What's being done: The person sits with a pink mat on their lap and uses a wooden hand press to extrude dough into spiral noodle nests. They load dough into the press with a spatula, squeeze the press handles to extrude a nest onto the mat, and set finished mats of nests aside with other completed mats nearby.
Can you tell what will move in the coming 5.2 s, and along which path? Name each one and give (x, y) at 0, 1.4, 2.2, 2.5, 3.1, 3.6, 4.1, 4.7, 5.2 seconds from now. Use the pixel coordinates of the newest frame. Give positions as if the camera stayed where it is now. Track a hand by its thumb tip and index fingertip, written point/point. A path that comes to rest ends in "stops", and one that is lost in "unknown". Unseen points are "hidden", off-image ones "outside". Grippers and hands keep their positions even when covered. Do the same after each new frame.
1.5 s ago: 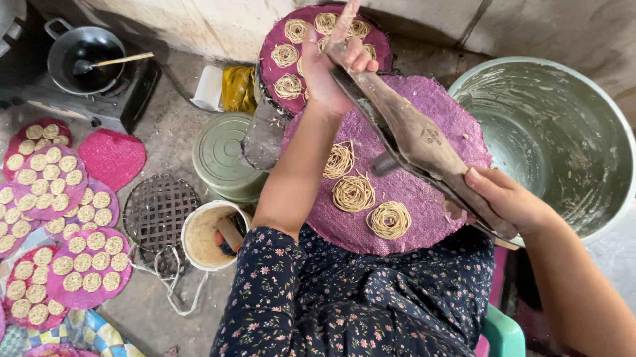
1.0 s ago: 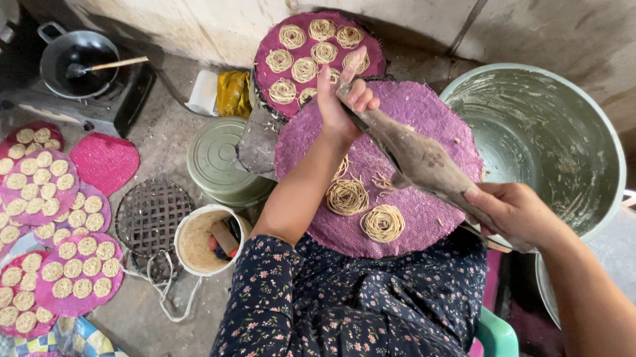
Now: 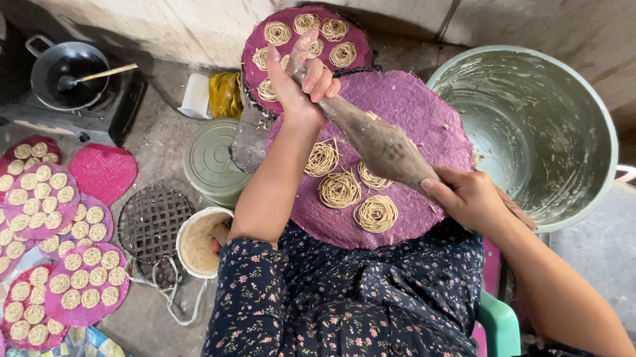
wooden press half with white plunger: (390, 151) (471, 142) (606, 161) (526, 273) (594, 204) (491, 176) (457, 164) (449, 156) (444, 161)
wooden press half with metal cylinder: (380, 162) (444, 149) (536, 186) (470, 229) (424, 177) (386, 156) (365, 148) (360, 144) (349, 152)
wooden-handled knife: (517, 211) (517, 211) (517, 211) (517, 211) (517, 211) (464, 177) (526, 208) (552, 202) (561, 203)
left hand: (266, 47)/(312, 33) (392, 190)/(401, 153) (498, 171)/(502, 163) (444, 241)/(444, 228) (460, 201)/(484, 170) (420, 173)/(425, 140) (391, 167)/(401, 134) (384, 163)/(389, 128) (377, 169)/(384, 135)
right hand: (428, 184)/(428, 177) (497, 201)/(476, 197) (586, 173)/(635, 129) (481, 273)/(501, 255) outside (472, 197)/(464, 189) (517, 213)/(500, 209) (535, 208)/(526, 210) (541, 208)/(532, 210)

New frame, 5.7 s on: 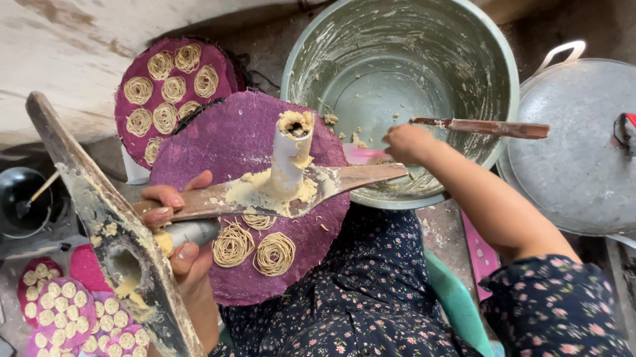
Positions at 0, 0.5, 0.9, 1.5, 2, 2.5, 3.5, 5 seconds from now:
wooden press half with white plunger: (281, 188) (246, 198) (256, 197) (238, 192) (200, 208) (189, 218) (177, 214) (235, 222)
wooden press half with metal cylinder: (124, 266) (52, 290) (68, 287) (53, 281) (74, 286) (68, 288) (82, 278) (44, 328)
pink silicone spatula: (376, 155) (412, 133) (412, 153) (401, 119) (350, 136) (354, 137) (339, 126) (395, 154)
dough scraps: (358, 142) (358, 142) (358, 142) (358, 142) (377, 164) (364, 175) (347, 170) (363, 161)
left hand: (204, 236)/(168, 221) (139, 266)/(95, 247) (154, 263)/(114, 246) (107, 259)/(84, 240) (57, 256)/(112, 218) (62, 240)/(126, 225) (41, 242)/(58, 225) (88, 279)/(54, 255)
right hand: (387, 153)/(388, 145) (421, 133)/(428, 135) (421, 145)/(423, 148) (406, 119)/(406, 116) (359, 126)/(357, 127) (339, 143)/(349, 143) (336, 128)/(338, 128) (414, 157)/(407, 156)

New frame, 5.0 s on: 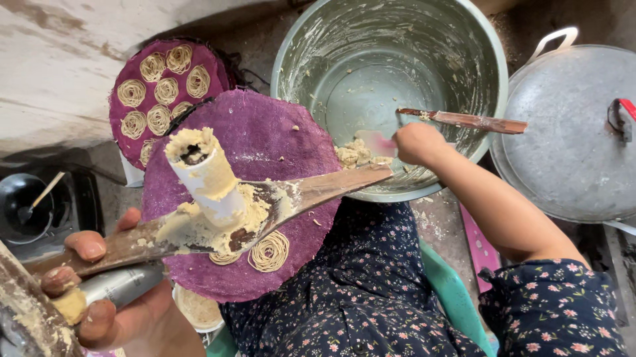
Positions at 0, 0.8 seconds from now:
wooden press half with metal cylinder: (40, 322) (50, 310)
pink silicone spatula: (390, 147) (394, 116)
left hand: (81, 274)/(48, 252) (115, 296)/(75, 275)
right hand: (408, 149)/(401, 149) (463, 119)/(464, 118)

